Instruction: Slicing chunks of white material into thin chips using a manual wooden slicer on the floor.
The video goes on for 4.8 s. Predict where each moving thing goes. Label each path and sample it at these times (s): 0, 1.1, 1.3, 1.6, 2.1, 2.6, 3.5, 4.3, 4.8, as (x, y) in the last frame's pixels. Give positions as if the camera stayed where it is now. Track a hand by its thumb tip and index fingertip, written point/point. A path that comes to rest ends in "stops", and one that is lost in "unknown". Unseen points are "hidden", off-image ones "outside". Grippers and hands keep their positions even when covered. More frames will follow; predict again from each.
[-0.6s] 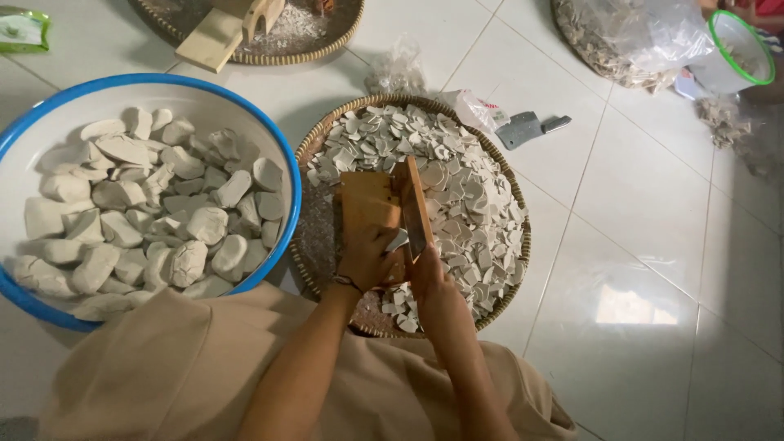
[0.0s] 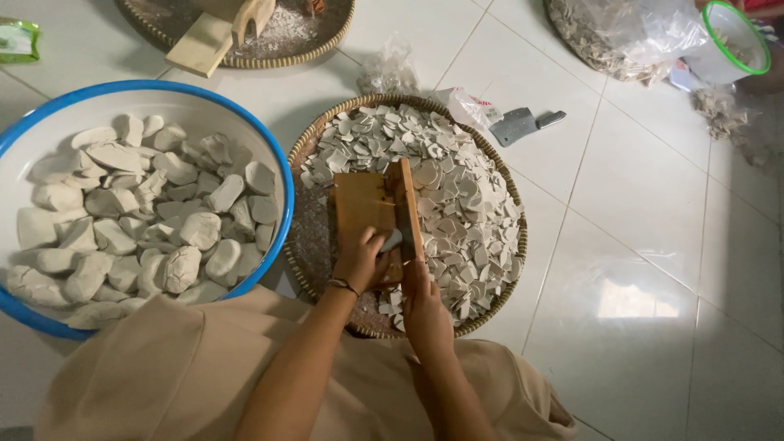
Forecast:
wooden slicer lever with blade: (410, 214) (413, 227) (411, 230) (410, 231) (410, 235) (415, 230) (408, 234) stops
left hand: (386, 253)/(382, 245) (381, 241)/(391, 223) (381, 240)/(389, 224) (378, 236)/(387, 224) (378, 236)/(384, 228) (391, 234)/(390, 228) (380, 231)/(380, 237) (389, 224)/(381, 244) (377, 237)/(381, 235)
right hand: (412, 298)/(422, 260) (434, 313)/(438, 269) (426, 322)/(440, 279) (418, 328)/(440, 292) (419, 333)/(430, 299) (444, 335)/(436, 312) (407, 329)/(400, 331) (429, 338)/(419, 337) (410, 340)/(404, 332)

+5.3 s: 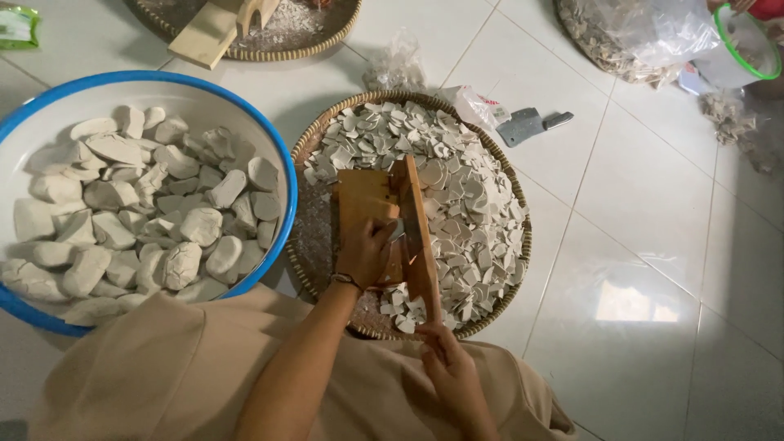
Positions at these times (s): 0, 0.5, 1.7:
left hand: (393, 235)/(403, 224) (385, 240)/(388, 212) (382, 241)/(391, 213)
right hand: (424, 348)/(416, 339) (425, 345)/(420, 339) (440, 339)/(428, 327)

